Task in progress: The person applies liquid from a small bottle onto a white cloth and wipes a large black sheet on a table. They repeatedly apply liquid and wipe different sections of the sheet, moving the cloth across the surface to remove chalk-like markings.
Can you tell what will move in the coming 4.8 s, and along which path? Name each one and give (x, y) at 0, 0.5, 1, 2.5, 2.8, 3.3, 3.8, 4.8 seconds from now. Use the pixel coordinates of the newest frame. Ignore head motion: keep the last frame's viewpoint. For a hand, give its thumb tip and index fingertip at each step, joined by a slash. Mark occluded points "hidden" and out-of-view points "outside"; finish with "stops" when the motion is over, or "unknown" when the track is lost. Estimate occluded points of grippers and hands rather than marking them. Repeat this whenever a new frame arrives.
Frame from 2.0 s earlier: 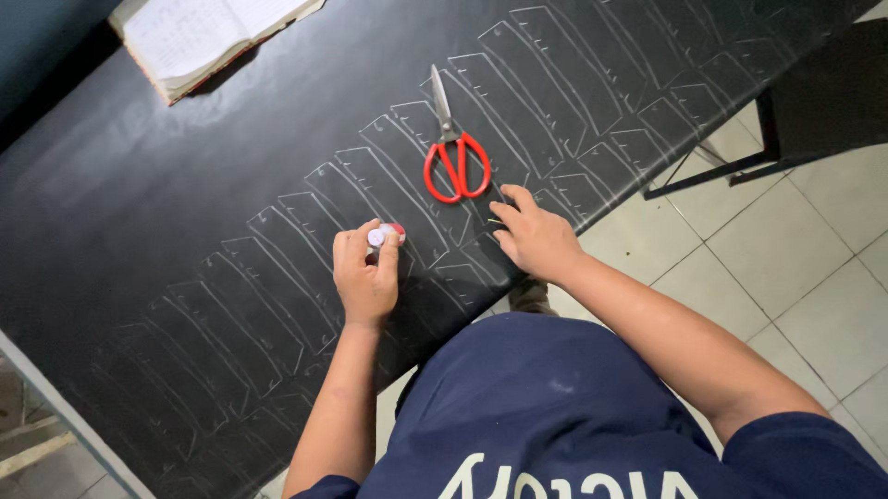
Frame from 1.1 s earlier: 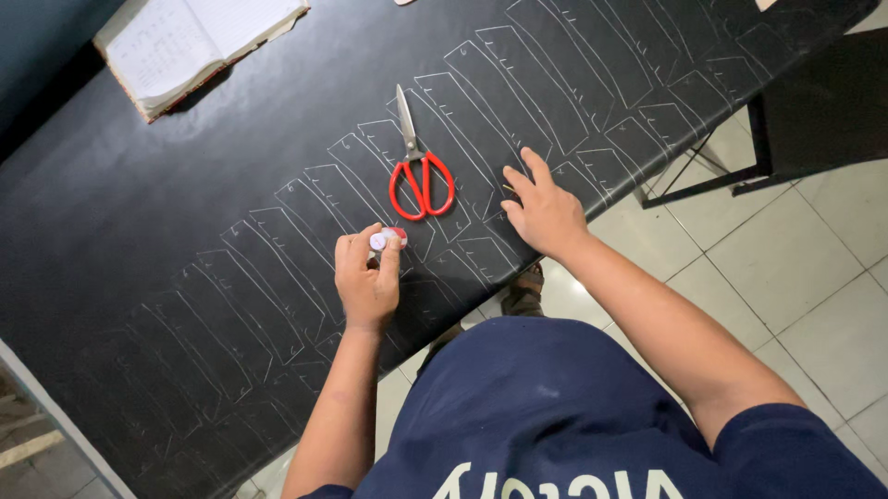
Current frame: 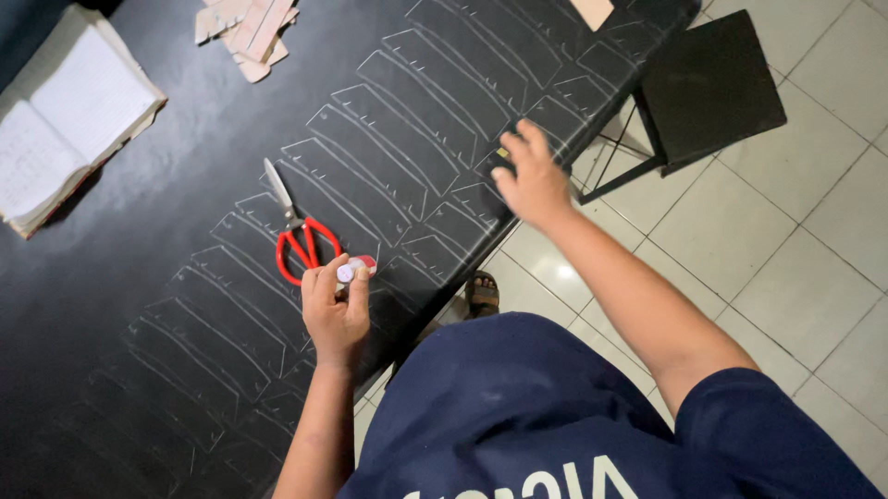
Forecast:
small bottle with red label: (355, 269) (339, 227) (313, 189) (321, 186) stops
small white cloth: hidden hidden hidden (497, 91) (497, 90) (499, 86) (501, 83) (474, 43)
thin yellow marking stick: (502, 152) (568, 94) (565, 94) (598, 49) (611, 39) outside outside hidden
large black sheet with white markings: (257, 229) (257, 229) (257, 229) (257, 229) (257, 229) (257, 229) (257, 229) (379, 140)
left hand: (363, 272)/(346, 258) (343, 223)/(329, 211) (321, 184)/(301, 171) (529, 108)/(518, 74) (529, 107)/(519, 72) (533, 102)/(524, 67) (535, 100)/(524, 66) (522, 45)/(490, 27)
right hand: (497, 170)/(503, 134) (549, 103)/(561, 73) (552, 105)/(555, 90) (586, 47)/(577, 52) (597, 35)/(589, 43) outside outside outside

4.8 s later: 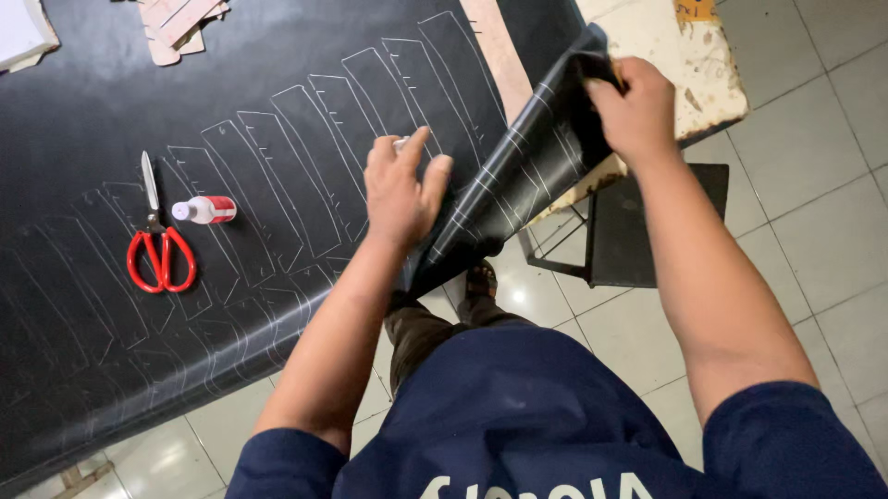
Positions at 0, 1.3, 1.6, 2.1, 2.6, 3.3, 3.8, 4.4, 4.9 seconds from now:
small white cloth: (401, 141) hidden hidden hidden hidden hidden hidden hidden (284, 290)
thin yellow marking stick: hidden (520, 231) (515, 232) (549, 216) (593, 181) (579, 185) (636, 187) (369, 255) (181, 303)
left hand: (450, 164)/(426, 129) (479, 205)/(433, 176) (480, 204)/(434, 177) (478, 203)/(434, 178) (480, 204)/(436, 177) (479, 203)/(435, 177) (498, 234)/(470, 203) (438, 286)/(443, 262) (299, 282)/(289, 261)
right hand: (584, 73)/(598, 71) (502, 237)/(502, 232) (500, 238)/(498, 233) (523, 220)/(524, 216) (569, 179)/(576, 175) (557, 182)/(560, 177) (631, 178)/(611, 188) (551, 224)/(543, 209) (360, 200)/(359, 149)

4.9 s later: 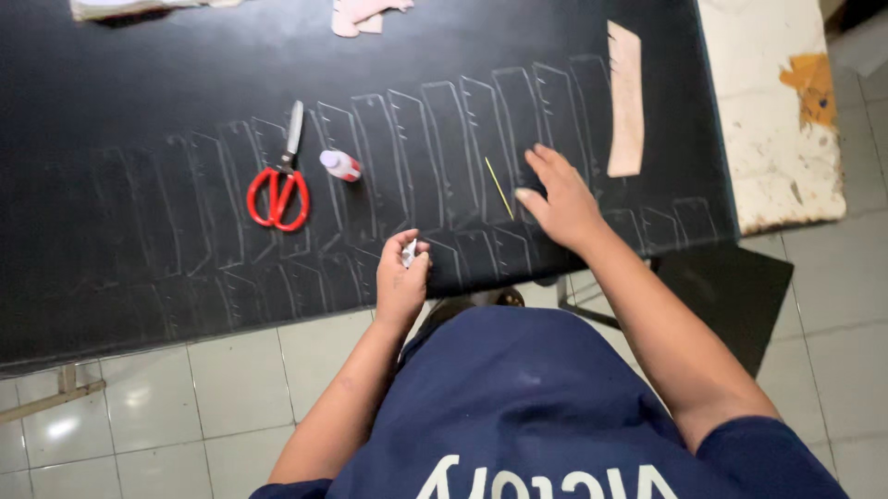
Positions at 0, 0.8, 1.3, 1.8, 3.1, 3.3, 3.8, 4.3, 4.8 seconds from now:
small bottle with red label: (341, 165) (341, 165) (341, 165) (341, 165) (341, 165) (341, 165) (361, 177) (407, 191) (401, 182)
small white cloth: (409, 252) (354, 220) (360, 214) (384, 228) (375, 219) (405, 209) (422, 182) (410, 189) (421, 193)
large black sheet with white markings: (375, 159) (326, 163) (354, 152) (324, 144) stops
left hand: (427, 249)/(419, 228) (380, 238)/(377, 209) (366, 224)/(377, 199) (392, 232)/(376, 198) (368, 227)/(366, 197) (330, 191)/(294, 189) (349, 180)/(324, 157) (375, 206)/(357, 173) (361, 186)/(358, 158)
right hand: (511, 192)/(523, 148) (415, 180)/(423, 141) (562, 155)/(585, 115) (530, 198)/(527, 185) (384, 223)/(379, 217) (407, 196)/(411, 197) (428, 184)/(414, 171) (414, 188)/(410, 179) (425, 184)/(420, 173)

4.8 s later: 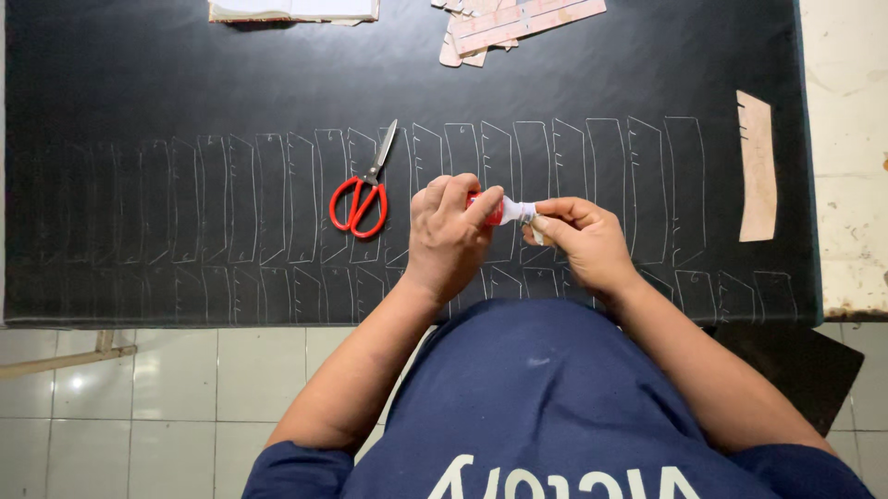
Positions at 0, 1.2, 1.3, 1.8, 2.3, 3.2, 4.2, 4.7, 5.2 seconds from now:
small bottle with red label: (499, 209) (503, 205) (504, 205) (509, 207) (516, 203) (436, 187) stops
small white cloth: (536, 227) (532, 224) (533, 226) (533, 229) (535, 223) (526, 192) (480, 148) (501, 104) (534, 85)
left hand: (489, 214)/(498, 188) (495, 208)/(509, 186) (494, 205)/(510, 186) (498, 207)/(512, 188) (500, 201)/(515, 184) (457, 184)/(432, 152) (357, 215)/(310, 194) (366, 215)/(312, 191) (454, 178)/(411, 152)
right hand: (543, 219)/(536, 206) (541, 218)/(528, 205) (541, 218)/(528, 205) (540, 218)/(526, 205) (542, 214)/(528, 204) (523, 190)/(523, 183) (488, 149)/(476, 145) (499, 131)/(487, 130) (546, 64)/(535, 64)

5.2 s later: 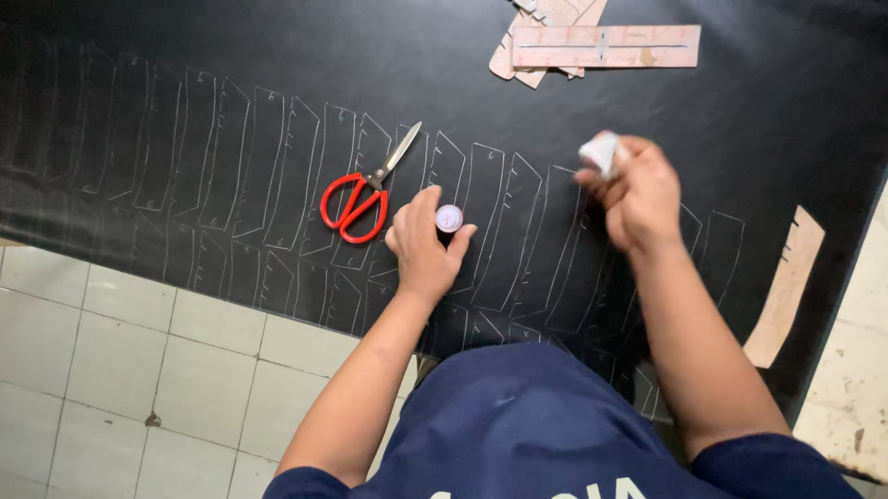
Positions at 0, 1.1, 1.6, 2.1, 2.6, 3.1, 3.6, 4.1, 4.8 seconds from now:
small bottle with red label: (448, 219) (519, 245) (525, 247) (532, 248) (536, 247) (497, 242) (437, 237) stops
small white cloth: (601, 152) (554, 240) (553, 245) (551, 246) (552, 247) (561, 227) (536, 201) (513, 254) (543, 144)
left hand: (476, 226)/(436, 184) (522, 272)/(519, 220) (531, 270)/(530, 227) (546, 264)/(540, 228) (554, 266)/(544, 230) (509, 261)/(500, 218) (452, 249)/(431, 219) (417, 292)/(381, 257) (390, 244)/(382, 228)
right hand: (623, 136)/(609, 129) (564, 240)/(551, 229) (564, 243)/(544, 234) (561, 243)/(541, 234) (562, 240)/(537, 235) (567, 236)/(560, 221) (529, 219)/(533, 217) (530, 239)/(521, 241) (536, 167)/(533, 169)

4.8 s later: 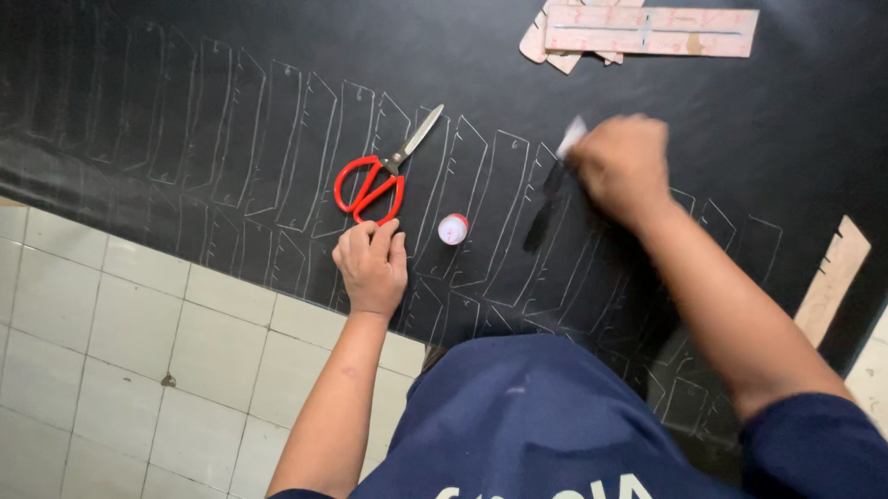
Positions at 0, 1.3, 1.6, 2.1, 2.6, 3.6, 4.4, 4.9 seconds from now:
small white cloth: (572, 136) (556, 142) (560, 142) (504, 262) (519, 226) (485, 305) (492, 281) (583, 185)
left hand: (403, 233)/(396, 216) (402, 235)/(394, 218) (401, 235)/(393, 218) (400, 233)/(391, 217) (401, 237)/(392, 220) (481, 301)/(495, 293) (440, 307)/(446, 289) (449, 303)/(443, 280)
right hand: (563, 160)/(559, 162) (546, 194)/(532, 184) (544, 201)/(529, 192) (531, 265)/(511, 260) (524, 263)/(496, 252) (498, 324)/(489, 311) (504, 276)/(499, 273) (576, 174)/(575, 178)

